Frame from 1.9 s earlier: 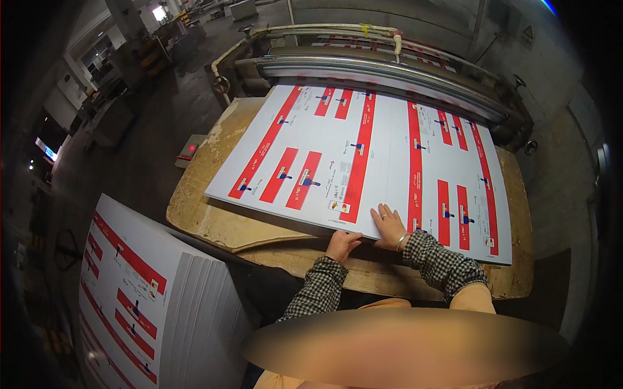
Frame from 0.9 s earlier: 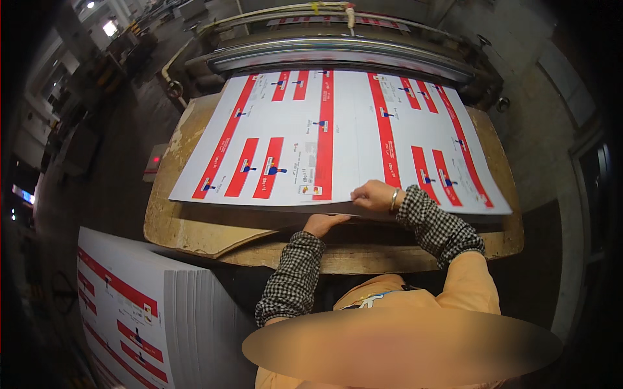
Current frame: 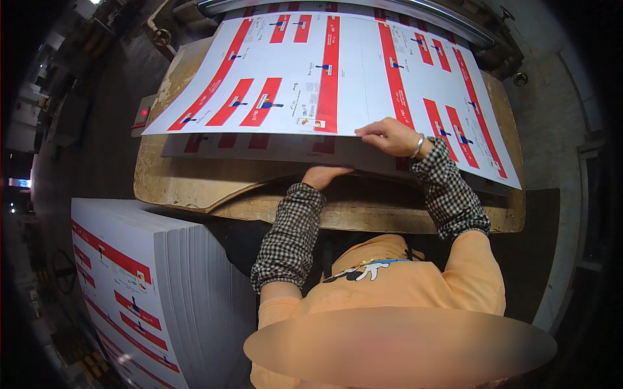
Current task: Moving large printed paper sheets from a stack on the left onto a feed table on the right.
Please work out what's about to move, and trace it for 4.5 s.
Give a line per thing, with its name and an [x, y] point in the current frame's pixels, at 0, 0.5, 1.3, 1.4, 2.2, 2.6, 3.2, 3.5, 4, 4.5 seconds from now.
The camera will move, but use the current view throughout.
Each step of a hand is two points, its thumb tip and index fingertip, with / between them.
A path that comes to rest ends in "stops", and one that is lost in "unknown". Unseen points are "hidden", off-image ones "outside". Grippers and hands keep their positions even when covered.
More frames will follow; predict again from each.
red and white printed sheet: [355, 73] [358, 53] hidden hidden hidden hidden hidden hidden hidden hidden
red and white printed sheet: [341, 152] [346, 144] [356, 72] [356, 72] [358, 14] hidden hidden hidden hidden hidden
red and white printed sheet: hidden hidden hidden hidden [353, 73] [355, 61] [356, 6] [356, 6] hidden hidden
red and white printed sheet: hidden hidden hidden hidden hidden hidden [355, 102] [359, 70] [353, 70] [357, 22]
red and white printed sheet: hidden hidden hidden hidden hidden hidden hidden [342, 148] [349, 119] [355, 90]
right hand: [365, 139]/[360, 136] [357, 128]/[359, 122] [360, 155]/[355, 147] [359, 157]/[354, 149] [358, 159]/[353, 144] [362, 153]/[355, 149] [358, 169]/[348, 134] [363, 145]/[357, 135] [357, 150]/[352, 142] [361, 173]/[349, 131]

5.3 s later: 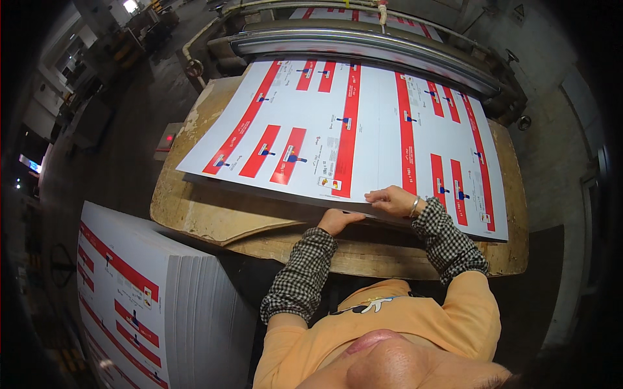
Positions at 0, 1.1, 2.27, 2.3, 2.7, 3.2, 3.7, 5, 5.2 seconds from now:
red and white printed sheet: hidden hidden [373, 128] [373, 129] [371, 111] [372, 74] hidden hidden hidden
red and white printed sheet: hidden hidden hidden hidden [364, 195] [371, 139] [374, 123] hidden hidden
red and white printed sheet: hidden hidden hidden hidden hidden hidden [357, 200] [371, 126] [374, 129]
left hand: [362, 218]/[359, 212] [360, 214]/[356, 210] [351, 208]/[346, 214] [353, 207]/[350, 214] [353, 200]/[352, 207] [362, 217]/[358, 204] [359, 216]/[358, 210] stops
right hand: [374, 204]/[368, 200] [372, 202]/[367, 197] [372, 202]/[366, 196] [372, 204]/[366, 198] [367, 177]/[368, 172] [367, 222]/[359, 185] [375, 193]/[369, 187] [370, 199]/[364, 195] [370, 202]/[365, 198]

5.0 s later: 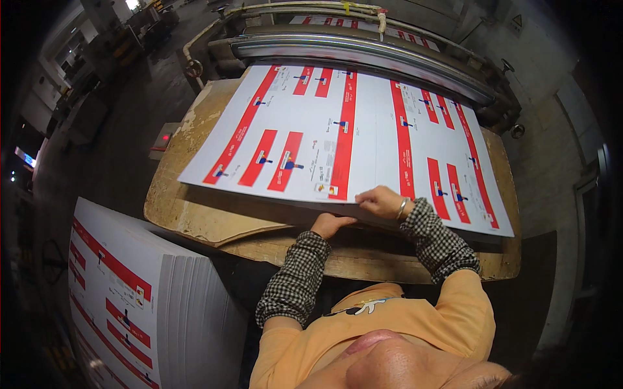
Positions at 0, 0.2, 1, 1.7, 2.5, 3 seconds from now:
red and white printed sheet: [368, 131] [370, 134] [375, 72] hidden hidden hidden
red and white printed sheet: hidden hidden hidden [346, 205] [368, 128] [367, 127]
right hand: [364, 204]/[359, 200] [365, 207]/[360, 202] [362, 215]/[357, 195] [359, 198]/[357, 194] [372, 192]/[364, 185] [361, 198]/[355, 190]

